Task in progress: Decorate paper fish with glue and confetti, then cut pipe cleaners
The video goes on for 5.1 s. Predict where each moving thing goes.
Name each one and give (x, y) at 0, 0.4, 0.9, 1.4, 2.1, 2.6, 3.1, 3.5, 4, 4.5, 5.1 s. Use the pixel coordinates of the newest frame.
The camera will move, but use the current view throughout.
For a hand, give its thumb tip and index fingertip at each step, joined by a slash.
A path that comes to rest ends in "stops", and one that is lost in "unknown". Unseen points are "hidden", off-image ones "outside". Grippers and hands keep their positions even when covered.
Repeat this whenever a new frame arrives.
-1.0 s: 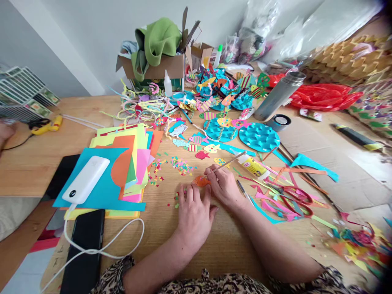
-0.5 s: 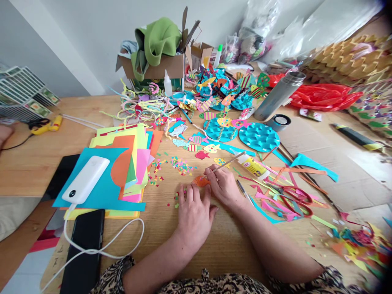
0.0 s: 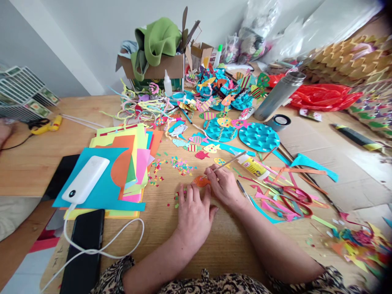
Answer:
thin wooden skewer: (225, 164) (226, 163) (226, 164) (226, 164) (231, 159) (240, 160) (241, 161) (240, 160) (218, 144) (214, 149) (220, 150)
right hand: (208, 170)/(208, 179) (208, 170)/(208, 179) (208, 169)/(207, 179) (209, 169)/(208, 179) (215, 162)/(209, 171) (223, 159)/(216, 166) (220, 162)/(213, 170) (217, 162)/(214, 167) (199, 152)/(198, 158) (197, 156)/(196, 160) (199, 154)/(194, 157)

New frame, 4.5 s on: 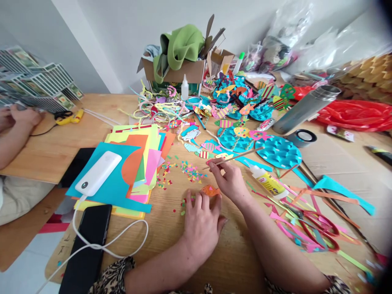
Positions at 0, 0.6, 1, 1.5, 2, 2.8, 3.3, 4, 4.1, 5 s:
thin wooden skewer: (229, 159) (236, 161) (198, 179) (195, 181) (215, 146) (192, 152) (208, 146) (256, 192) (254, 193) (252, 191)
right hand: (210, 164)/(208, 167) (212, 162)/(207, 164) (201, 170)/(191, 167) (197, 170)/(188, 170) (199, 151)/(196, 158) (182, 162)/(183, 168) (190, 155)/(190, 164) (225, 189)/(222, 192) stops

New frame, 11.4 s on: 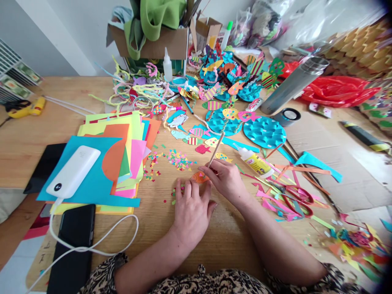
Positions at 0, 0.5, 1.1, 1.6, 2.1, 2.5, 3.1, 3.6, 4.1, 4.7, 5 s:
thin wooden skewer: (214, 153) (214, 153) (214, 153) (216, 152) (218, 152) (223, 150) (230, 148) (235, 146) (235, 148) (215, 134) (216, 136)
right hand: (201, 167)/(211, 178) (200, 168)/(211, 178) (201, 167)/(211, 178) (202, 166)/(213, 177) (203, 165)/(214, 177) (207, 160)/(212, 173) (213, 154)/(212, 166) (215, 153)/(214, 164) (210, 156)/(209, 161) (189, 144)/(191, 153) (192, 140)/(197, 155)

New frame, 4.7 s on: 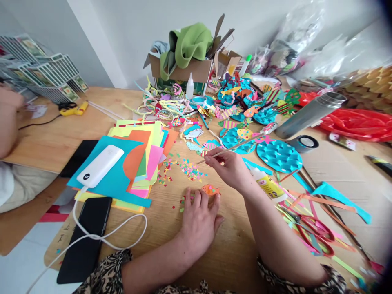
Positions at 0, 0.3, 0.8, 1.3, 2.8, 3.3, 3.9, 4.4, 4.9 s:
thin wooden skewer: (230, 150) (231, 152) (229, 153) (221, 154) (219, 156) (217, 152) (214, 152) (216, 152) (212, 153)

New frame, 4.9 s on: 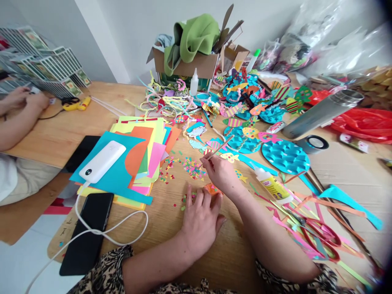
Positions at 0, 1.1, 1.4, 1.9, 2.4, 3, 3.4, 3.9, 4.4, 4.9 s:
thin wooden skewer: (216, 151) (249, 177) (248, 179) (246, 178) stops
right hand: (202, 159)/(203, 165) (224, 180)/(222, 190) stops

